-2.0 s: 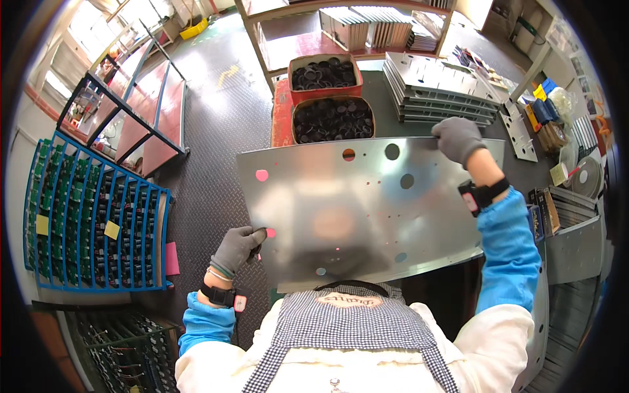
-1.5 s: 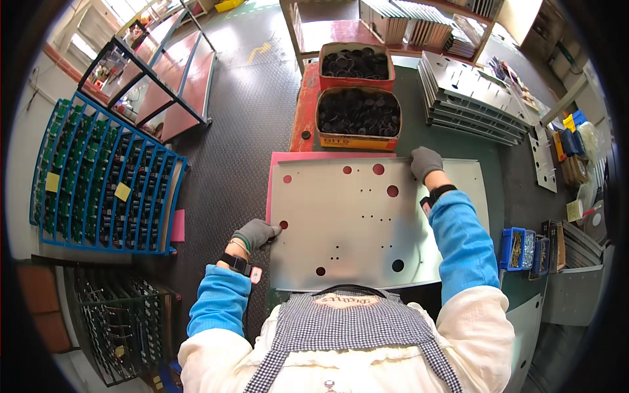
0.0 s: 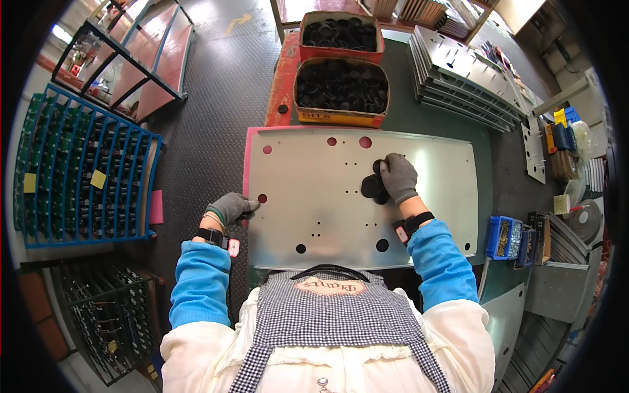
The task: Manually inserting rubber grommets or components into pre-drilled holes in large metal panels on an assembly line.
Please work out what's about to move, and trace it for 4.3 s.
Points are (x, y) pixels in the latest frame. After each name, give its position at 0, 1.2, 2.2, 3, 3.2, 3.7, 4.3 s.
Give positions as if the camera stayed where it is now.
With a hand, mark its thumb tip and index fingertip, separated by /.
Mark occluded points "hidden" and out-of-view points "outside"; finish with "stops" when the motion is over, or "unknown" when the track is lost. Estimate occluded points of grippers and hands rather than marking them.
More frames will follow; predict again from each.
large black rubber grommet: hidden hidden hidden (372, 227) (376, 231) (374, 237) (373, 239)
left hand: (257, 204)/(254, 210) (258, 204)/(252, 213) (252, 196)/(240, 206) (247, 200)/(246, 202) (254, 197)/(252, 203) stops
right hand: (383, 162)/(388, 161) (385, 168)/(386, 159) (363, 190)/(365, 188) (383, 227)/(386, 226) (385, 233)/(389, 235) (381, 239)/(386, 239) (381, 241)/(386, 241)

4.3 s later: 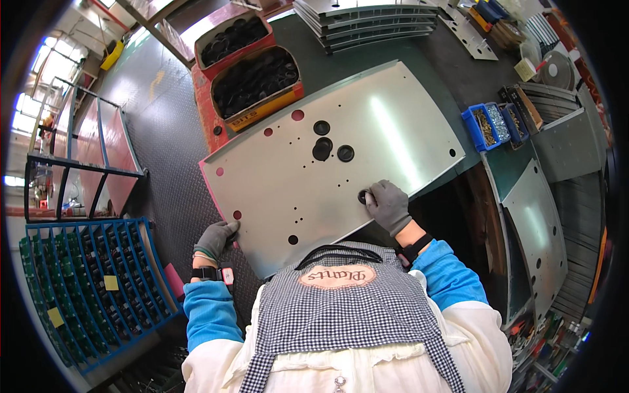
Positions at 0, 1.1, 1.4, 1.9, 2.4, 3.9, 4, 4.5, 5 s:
left hand: (236, 221)/(239, 227) (238, 223)/(241, 228) (238, 223)/(241, 229) (239, 219)/(240, 225) (244, 219)/(245, 227) (248, 227)/(248, 232) (249, 225)/(248, 231) (248, 214)/(249, 220) (229, 194)/(243, 189)
right hand: (367, 194)/(372, 191) (370, 202)/(377, 188) (368, 196)/(375, 189) (318, 158)/(319, 148) (307, 107)/(313, 105) (312, 110)/(314, 98) (312, 109)/(317, 98) (329, 122)/(332, 107) (273, 190)/(266, 177)

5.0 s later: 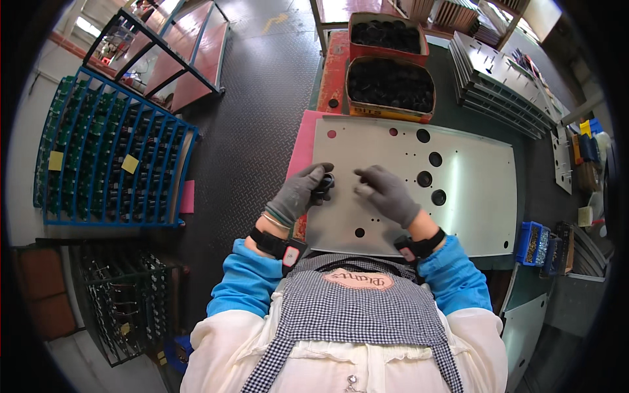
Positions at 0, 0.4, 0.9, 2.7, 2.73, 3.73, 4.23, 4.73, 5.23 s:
large metal panel with holes: (413, 189) (413, 189) (413, 189) (408, 184) (409, 184) (410, 183) (424, 178) stops
small black rubber grommet: (325, 183) (340, 196) (368, 195) (357, 234) (357, 234) (359, 232) hidden hidden hidden
left hand: (319, 166)/(331, 169) (347, 199)/(353, 190) (374, 200)/(372, 183) (314, 223)/(304, 217) (314, 223)/(304, 217) (314, 223)/(305, 216) (352, 223)/(337, 214) (372, 218)/(364, 212) (435, 292)/(432, 285)
right hand: (361, 189)/(360, 173) (347, 207)/(347, 192) (365, 214)/(369, 196) (360, 232)/(360, 224) (360, 232)/(360, 222) (357, 227)/(353, 216) (423, 280)/(428, 275) (379, 388)/(380, 386) outside

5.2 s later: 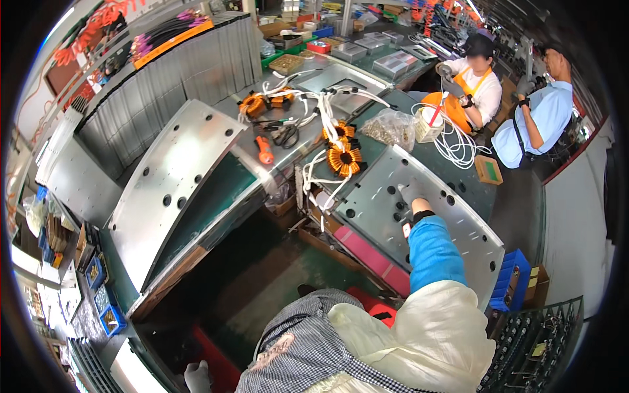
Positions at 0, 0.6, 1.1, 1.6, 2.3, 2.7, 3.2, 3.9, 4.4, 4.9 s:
large metal panel with holes: (133, 373) (133, 373) (133, 373) (133, 373) (133, 373) (133, 373) outside outside outside outside
small black rubber grommet: hidden hidden hidden (334, 188) outside outside outside outside outside outside
left hand: (201, 362)/(202, 365) (208, 321)/(206, 324) (222, 333)/(221, 337) (219, 320)/(224, 311) outside outside outside outside outside outside
right hand: (398, 186)/(412, 176) (386, 192)/(396, 190) (396, 200)/(400, 196) (326, 198)/(329, 191) outside outside outside outside outside outside

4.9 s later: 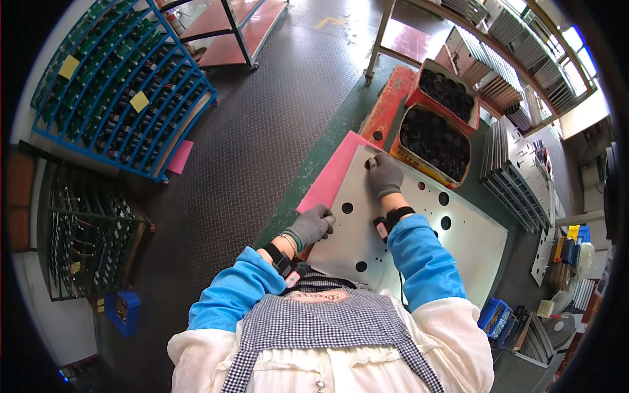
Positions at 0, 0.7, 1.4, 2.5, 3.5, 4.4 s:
large metal panel with holes: (408, 228) (407, 230) (408, 234) (408, 243) stops
right hand: (371, 160)/(374, 162) (365, 167)/(372, 163) (367, 162)/(373, 160) (428, 187)/(430, 188) (419, 190)/(423, 185) (416, 182)/(426, 184)

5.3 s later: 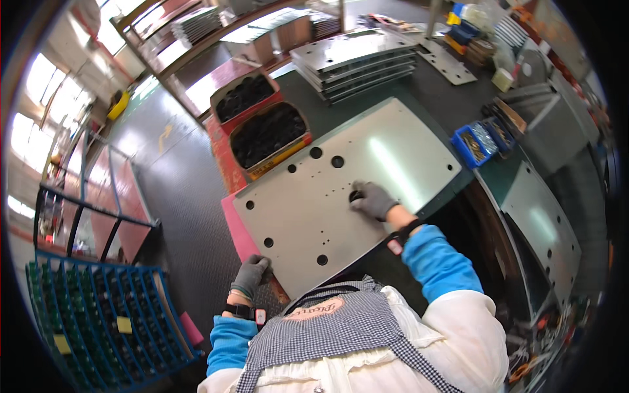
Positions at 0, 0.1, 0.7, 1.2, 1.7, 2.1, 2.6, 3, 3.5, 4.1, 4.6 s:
bunch of black rubber grommets: (356, 197) (353, 201) (306, 253) (420, 225) (419, 183) (420, 176) (419, 176) (418, 174) (415, 175) (410, 176) (411, 170)
small black rubber grommet: hidden hidden hidden hidden hidden (462, 163) (441, 172) stops
left hand: (266, 259)/(268, 260) (267, 258)/(269, 259) (288, 209)/(326, 220) (378, 193)/(397, 204) (373, 166)/(401, 175) (400, 184)/(388, 178) (406, 203)/(385, 182) (402, 198)/(391, 184) (400, 199)/(389, 185) (398, 198)/(388, 184) (391, 189)/(384, 178)
right hand: (355, 204)/(355, 187) (348, 204)/(354, 191) (439, 262)/(442, 254) (413, 191)/(415, 180) (390, 196)/(388, 186) (459, 165)/(458, 162) (442, 167)/(444, 165) (439, 173)/(443, 170) (442, 178)/(442, 170) (444, 177)/(441, 168) (441, 175)/(435, 166)

